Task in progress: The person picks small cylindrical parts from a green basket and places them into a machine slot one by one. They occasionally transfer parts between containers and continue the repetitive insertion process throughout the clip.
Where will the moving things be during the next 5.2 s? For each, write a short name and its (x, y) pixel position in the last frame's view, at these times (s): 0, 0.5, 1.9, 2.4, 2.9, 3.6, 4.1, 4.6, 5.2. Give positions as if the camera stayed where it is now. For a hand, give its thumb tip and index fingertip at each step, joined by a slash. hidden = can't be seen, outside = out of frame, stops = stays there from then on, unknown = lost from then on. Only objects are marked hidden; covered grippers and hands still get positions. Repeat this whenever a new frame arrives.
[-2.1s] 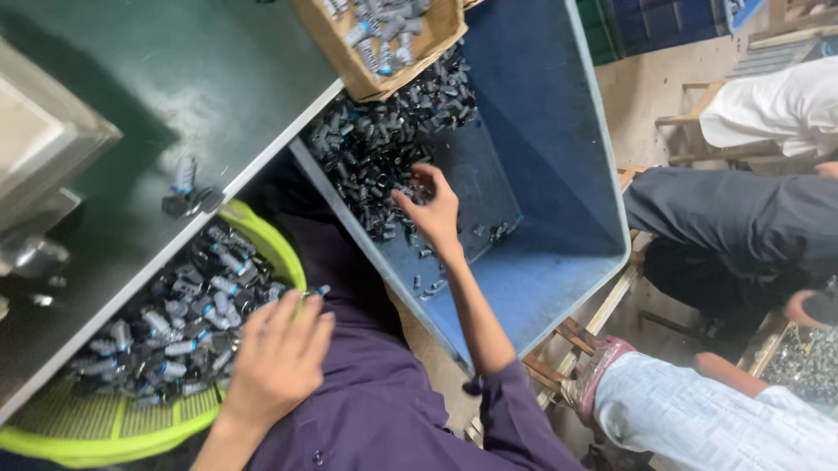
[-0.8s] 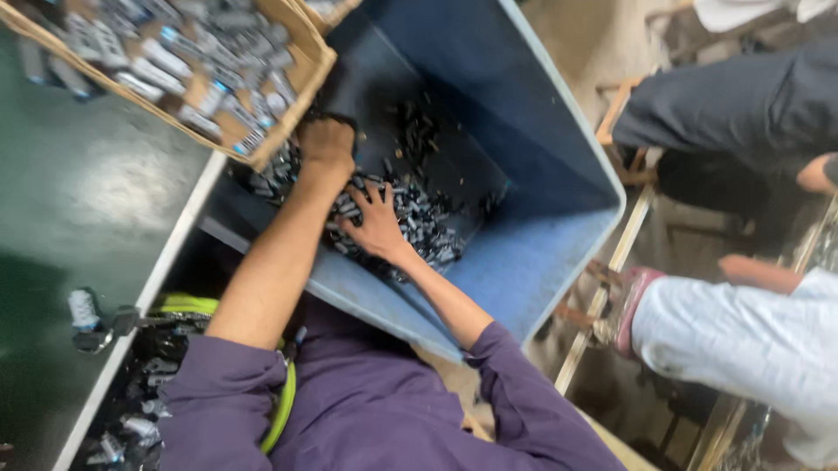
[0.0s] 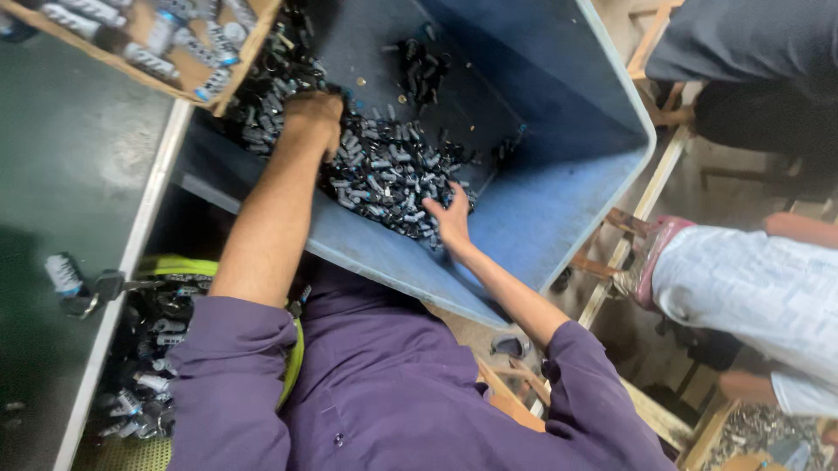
green plastic basket: (170, 360) (170, 360) (170, 360) (170, 360) (193, 325) (196, 287) (209, 289) (214, 300) (166, 377)
handful of lock cylinders with keys: (380, 177) (360, 163) (346, 248) (177, 388) hidden hidden hidden hidden hidden
left hand: (323, 161)/(324, 120) (322, 168)/(335, 98) (322, 328)/(360, 267) (222, 408)/(129, 411) (170, 450)/(157, 453) (105, 411)/(105, 416) (37, 385)/(25, 380) (78, 413)/(47, 411) outside
right hand: (422, 186)/(451, 165) (379, 136)/(366, 145) (384, 313)/(402, 232) (237, 388)/(195, 390) (292, 293)/(277, 274) (223, 229)/(217, 195) (214, 237)/(220, 211) (227, 237)/(227, 211) (222, 390)/(188, 395)

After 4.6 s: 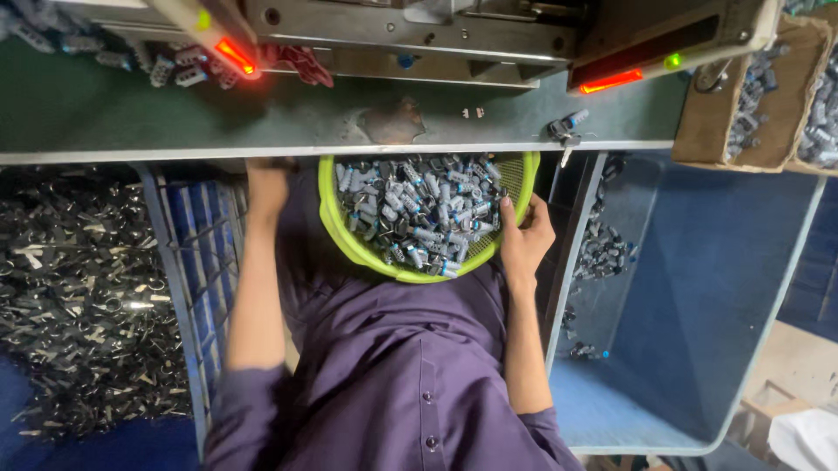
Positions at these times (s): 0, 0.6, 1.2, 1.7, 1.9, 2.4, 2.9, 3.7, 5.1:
green plastic basket: (427, 207) (427, 201) (434, 194) (397, 206) stops
gray cylinder with blue cap: hidden hidden hidden hidden hidden (391, 217) (438, 201) (447, 3) hidden
left hand: (296, 145)/(293, 124) (320, 231)/(318, 232) (356, 233)/(339, 209) (325, 220)/(317, 205) (367, 224)/(366, 199) (372, 221)/(368, 217) (397, 269)/(400, 259) (355, 226)/(358, 235) (377, 223)/(373, 217)
right hand: (507, 199)/(522, 192) (414, 244)/(420, 222) (508, 203)/(519, 208) (478, 219)/(505, 211) (464, 224)/(483, 206) (397, 216)/(397, 207) (450, 204)/(456, 198) (487, 36)/(463, 28) (475, 10)/outside

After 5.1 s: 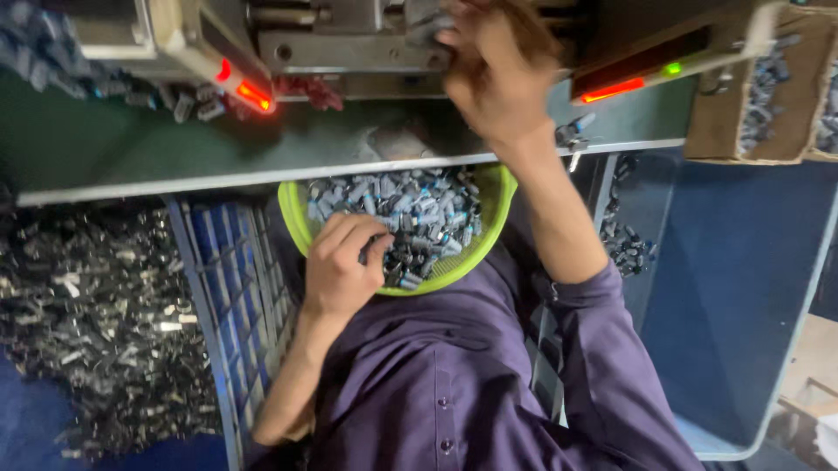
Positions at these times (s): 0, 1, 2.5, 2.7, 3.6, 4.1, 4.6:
gray cylinder with blue cap: hidden (427, 230) (410, 14) (427, 10) hidden hidden hidden
gray cylinder with blue cap: hidden hidden hidden hidden (418, 221) (457, 58) (429, 27)
left hand: (387, 237)/(382, 231) (414, 238)/(406, 224) (413, 217)/(414, 238) (394, 227)/(398, 238) (396, 238)/(407, 236) (376, 258)/(377, 243) (365, 236)/(368, 222)
right hand: (468, 28)/(465, 13) (434, 229)/(436, 220) (437, 19)/(427, 1) (444, 166)/(435, 147) (426, 215)/(434, 208) (467, 66)/(487, 59) (470, 54)/(447, 52)

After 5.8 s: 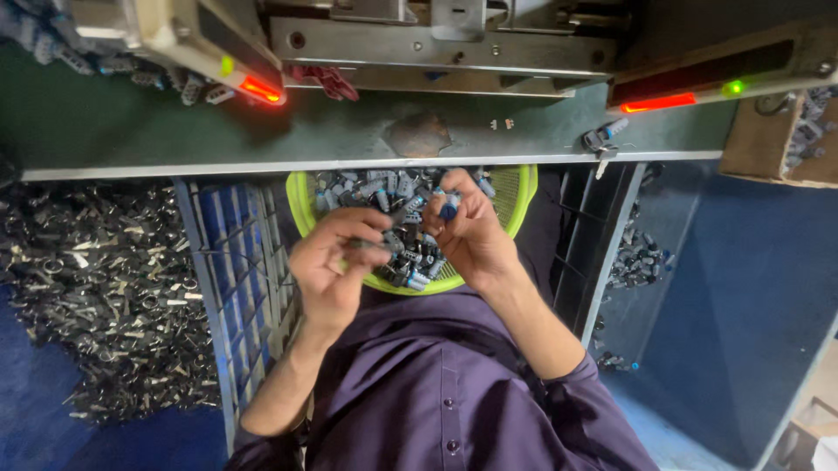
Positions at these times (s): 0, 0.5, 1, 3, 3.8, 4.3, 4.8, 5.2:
gray cylinder with blue cap: (449, 205) (421, 242) outside hidden hidden hidden hidden hidden
gray cylinder with blue cap: (390, 242) (405, 251) (405, 252) hidden hidden hidden hidden hidden
gray cylinder with blue cap: hidden hidden hidden hidden (432, 237) (409, 253) (458, 215) (489, 198)
black-headed keys on ring: hidden hidden hidden hidden (406, 232) (385, 267) hidden hidden
left hand: (385, 247)/(378, 234) (410, 255)/(416, 230) (413, 256)/(410, 244) (413, 217)/(409, 197) (423, 240)/(421, 228) (396, 263)/(388, 257) (198, 442)/(206, 395) (396, 226)/(382, 227)
right hand: (449, 219)/(448, 195) (433, 238)/(436, 232) outside unknown

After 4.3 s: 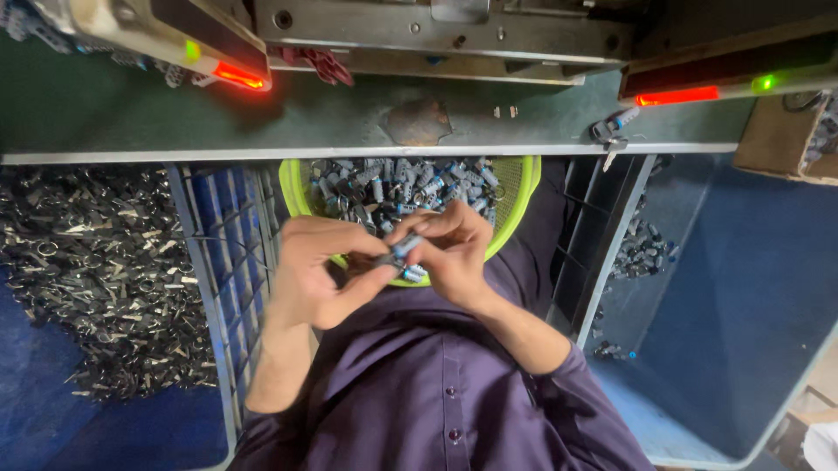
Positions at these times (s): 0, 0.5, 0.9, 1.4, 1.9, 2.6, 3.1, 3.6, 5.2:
gray cylinder with blue cap: (406, 246) (457, 206) (490, 189) (506, 98) (465, 1) hidden hidden hidden hidden
gray cylinder with blue cap: hidden hidden hidden hidden (405, 218) (435, 207) (513, 80) hidden hidden
black-headed keys on ring: hidden hidden hidden hidden (372, 228) (402, 218) hidden hidden hidden
left hand: (392, 256)/(383, 251) (181, 442)/(192, 392) (393, 216)/(379, 218) (378, 218)/(399, 200) (399, 227)/(397, 207) (400, 232)/(395, 229) (401, 248)/(403, 241) (413, 235)/(422, 222) (441, 227)/(438, 218)
right hand: (406, 235)/(430, 225) (450, 217)/(464, 192) (492, 200)/(497, 181) (511, 100)/(544, 100) (509, 15)/(493, 12) (433, 210)/(458, 199) (513, 102)/(540, 91) (498, 51)/(484, 40) (518, 24)/(506, 20)

